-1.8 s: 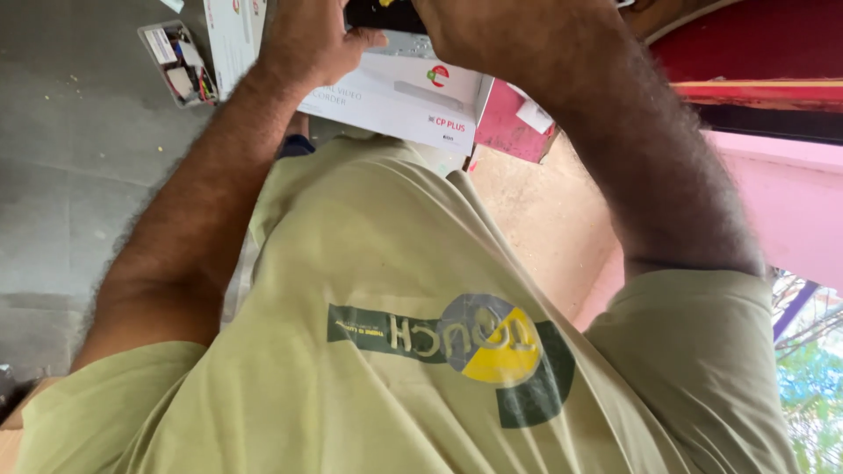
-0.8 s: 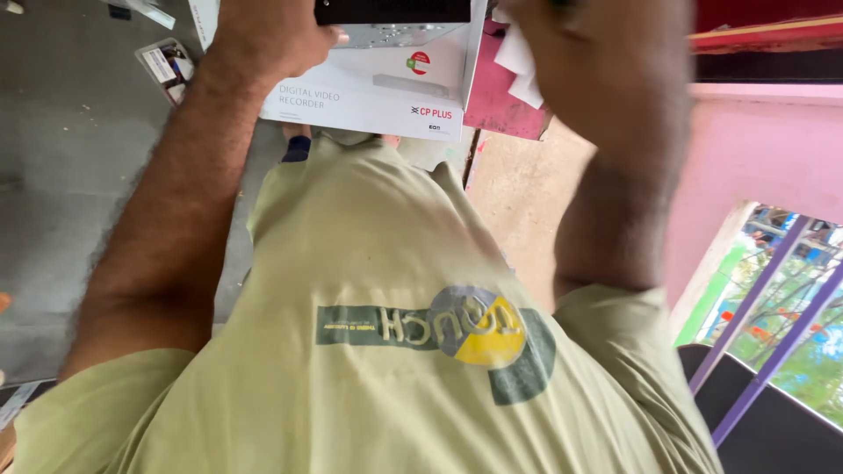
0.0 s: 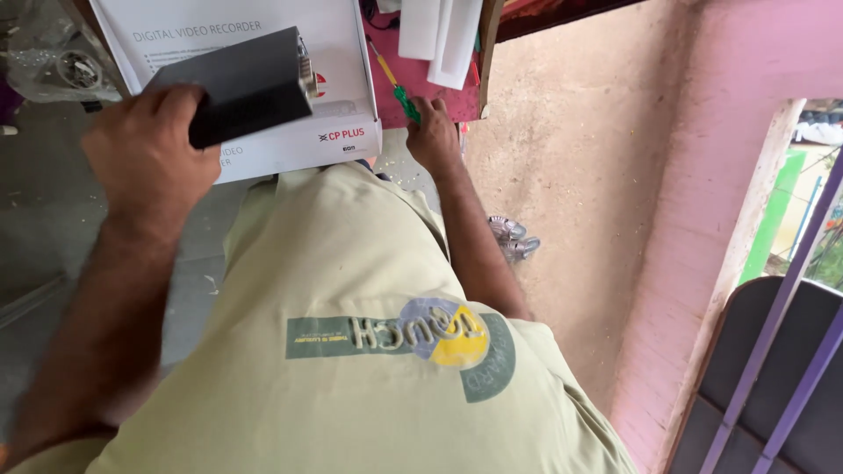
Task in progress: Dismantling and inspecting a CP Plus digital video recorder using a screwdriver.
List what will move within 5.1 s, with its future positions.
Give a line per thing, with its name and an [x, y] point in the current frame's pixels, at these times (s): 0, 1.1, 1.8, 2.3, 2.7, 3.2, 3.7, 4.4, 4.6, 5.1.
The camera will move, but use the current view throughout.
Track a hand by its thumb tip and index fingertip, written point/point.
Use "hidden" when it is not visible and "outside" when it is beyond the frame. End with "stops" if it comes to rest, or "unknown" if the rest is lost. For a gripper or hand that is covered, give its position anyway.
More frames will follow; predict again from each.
black digital video recorder: [237, 90] [221, 68] [239, 97] [239, 97] [239, 97] [241, 103] [244, 106] [235, 102] [212, 99] [217, 96]
green-handled screwdriver: [399, 90] hidden [364, 74] stops
black wired mouse in plastic wrap: hidden outside outside outside outside outside outside outside [331, 28] [351, 10]
left hand: [200, 115]/[194, 109] [230, 111]/[230, 94] [242, 147]/[257, 101] [269, 189]/[223, 113] [250, 156]/[164, 108] [237, 143]/[163, 102] [238, 112]/[188, 102] [230, 103]/[192, 90] [208, 101]/[160, 82] [210, 101]/[163, 86]
right hand: [412, 121]/[413, 101] [364, 46]/[366, 44] outside unknown

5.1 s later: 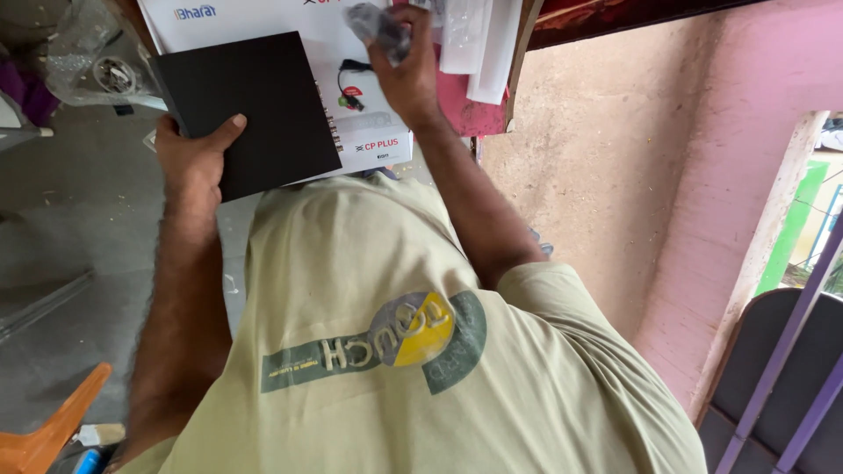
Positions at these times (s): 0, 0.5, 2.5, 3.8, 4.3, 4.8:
black digital video recorder: [248, 116] [250, 116] [247, 106] [266, 94] [268, 101] [273, 98]
black wired mouse in plastic wrap: [377, 30] [354, 66] outside stops
large clear plastic bag: [458, 24] [458, 24] outside hidden hidden [435, 18]
left hand: [240, 121]/[196, 108] [241, 120]/[199, 108] [238, 103]/[203, 93] [245, 89]/[225, 88] [250, 100]/[231, 104] [251, 91]/[233, 98]
right hand: [373, 41]/[399, 18] [347, 99]/[350, 70] [410, 32]/outside unknown

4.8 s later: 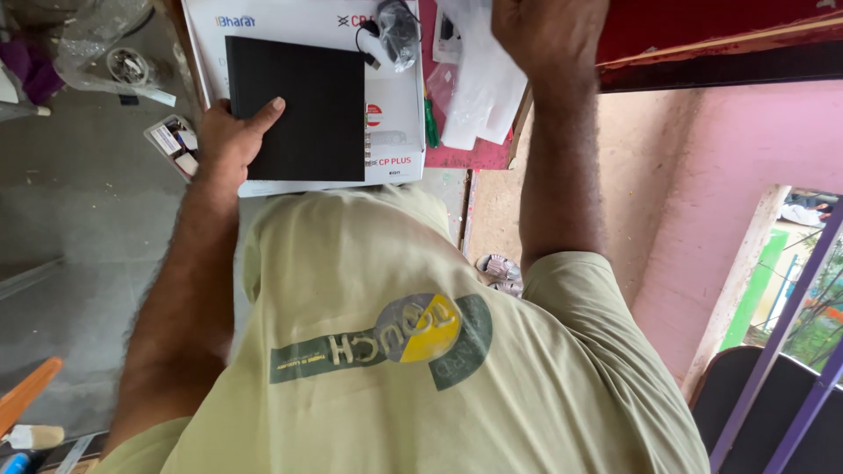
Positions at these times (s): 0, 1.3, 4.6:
large clear plastic bag: [478, 66] [489, 45] [278, 104]
left hand: [279, 103]/[258, 107] [302, 71]/[240, 18] [153, 68]/[162, 86]
right hand: outside [614, 41]/[613, 65] [321, 15]/outside

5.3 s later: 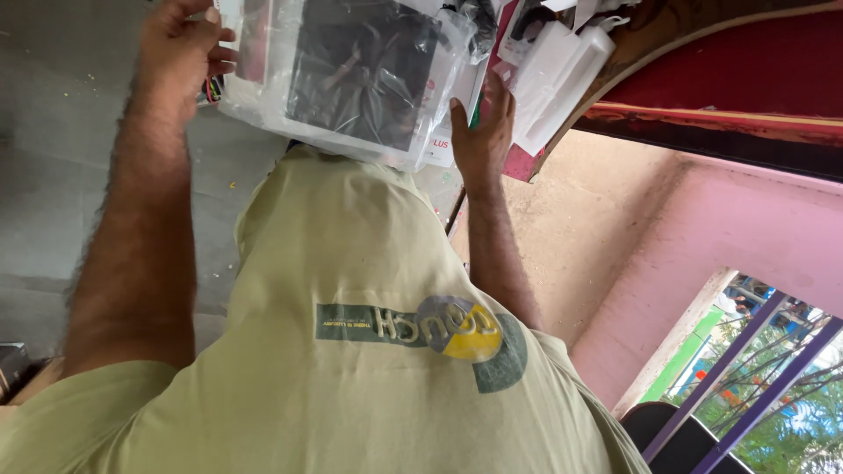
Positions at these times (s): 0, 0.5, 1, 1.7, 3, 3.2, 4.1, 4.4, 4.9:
black digital video recorder: [362, 72] [362, 72] [362, 72] [413, 86] [380, 98] [367, 101] [323, 115] [330, 112] [321, 122]
large clear plastic bag: [345, 76] [344, 79] [135, 95] [319, 75] [285, 96] [276, 97] [229, 89] [235, 84] [225, 88]
left hand: [216, 16]/[215, 5] [223, 18]/[221, 23] [66, 75]/[57, 80] [303, 34]/[304, 32] [309, 49]/[304, 44] [311, 55]/[303, 48] [254, 45]/[246, 43] [266, 59]/[263, 38] [291, 19]/[291, 17]
right hand: [454, 102]/[490, 69] [451, 109]/[488, 73] [416, 93]/[459, 64] [421, 100]/[433, 83] [439, 97]/[432, 61] [425, 92]/[412, 56] [373, 91]/[354, 70] [369, 86]/[351, 65] [365, 82]/[346, 57]

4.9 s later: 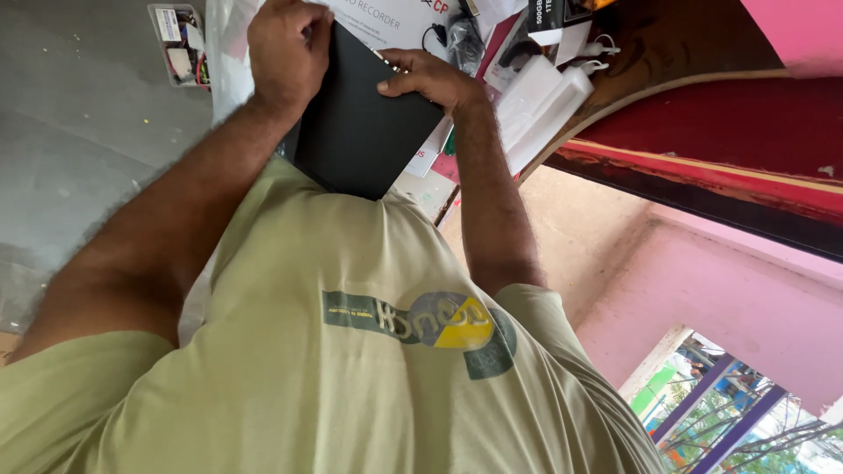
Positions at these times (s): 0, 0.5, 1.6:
black digital video recorder: [365, 116] [361, 108] [379, 79]
large clear plastic bag: [244, 66] [263, 54] [319, 51]
left hand: [325, 16]/[327, 15] [364, 83]/[367, 74] [414, 110]/[411, 55]
right hand: [383, 91]/[366, 63] [417, 112]/[405, 75] [459, 83]/[436, 65]

